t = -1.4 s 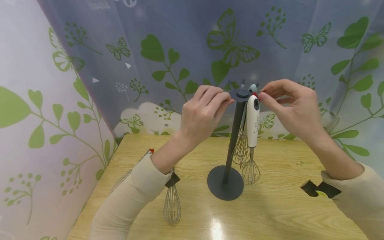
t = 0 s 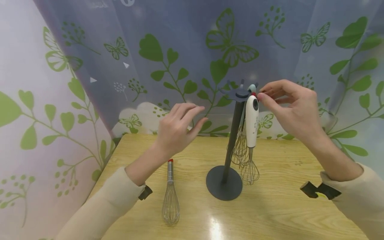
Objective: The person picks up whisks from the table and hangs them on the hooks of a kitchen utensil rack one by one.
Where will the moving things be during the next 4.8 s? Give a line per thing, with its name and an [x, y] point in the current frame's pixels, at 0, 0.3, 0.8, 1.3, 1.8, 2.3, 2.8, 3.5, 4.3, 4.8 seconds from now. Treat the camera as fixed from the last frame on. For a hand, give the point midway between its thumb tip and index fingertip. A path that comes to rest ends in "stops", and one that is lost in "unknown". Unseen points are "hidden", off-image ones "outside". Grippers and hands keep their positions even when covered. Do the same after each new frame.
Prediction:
left hand: [205, 114] [200, 118] [190, 122] [181, 125] [178, 127] [174, 131] [171, 139] [168, 150] [168, 161] [170, 165]

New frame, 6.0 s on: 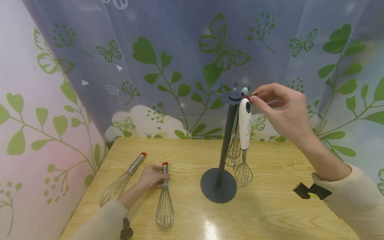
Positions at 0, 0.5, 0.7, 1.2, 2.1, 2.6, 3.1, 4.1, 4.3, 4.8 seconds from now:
steel whisk with red cap: [165, 192] [165, 192] [165, 193] [168, 194] [174, 194] [179, 193] [186, 192] [197, 186] [199, 185] [205, 183]
left hand: [168, 170] [168, 170] [169, 171] [171, 171] [177, 169] [181, 167] [189, 165] [199, 157] [201, 156] [206, 154]

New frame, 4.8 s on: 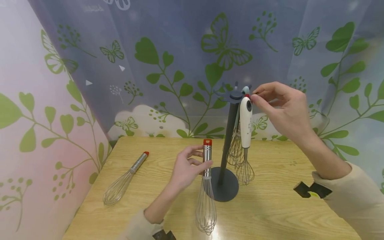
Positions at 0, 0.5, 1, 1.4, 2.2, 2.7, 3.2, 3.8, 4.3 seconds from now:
steel whisk with red cap: [206, 182] [211, 182] [214, 181] [215, 179] [218, 174] [217, 168] [216, 162] [218, 156] [223, 153]
left hand: [208, 153] [213, 152] [215, 150] [217, 148] [220, 144] [219, 139] [220, 133] [222, 127] [228, 124]

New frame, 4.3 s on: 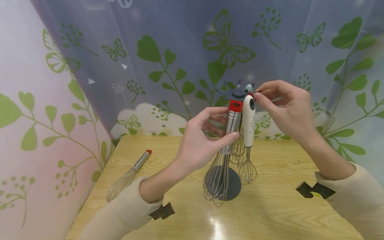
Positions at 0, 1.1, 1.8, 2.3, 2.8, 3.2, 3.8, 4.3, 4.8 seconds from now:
steel whisk with red cap: [226, 152] [226, 151] [228, 150] [229, 149] [229, 146] [229, 145] [230, 142] stops

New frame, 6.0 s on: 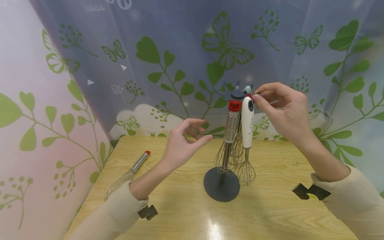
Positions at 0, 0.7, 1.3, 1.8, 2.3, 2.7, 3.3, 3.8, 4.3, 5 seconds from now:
left hand: [208, 130] [188, 134] [175, 138] [165, 139] [159, 141] [154, 142] [150, 146] [147, 149] [145, 151] [146, 155]

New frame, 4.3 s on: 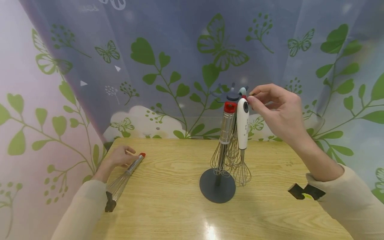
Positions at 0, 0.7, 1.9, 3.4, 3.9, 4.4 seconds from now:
steel whisk with red cap: [125, 177] [125, 177] [126, 176] [132, 171] [133, 169] [138, 165]
left hand: [140, 153] [141, 157] [142, 158] [146, 153] [148, 150] [153, 146]

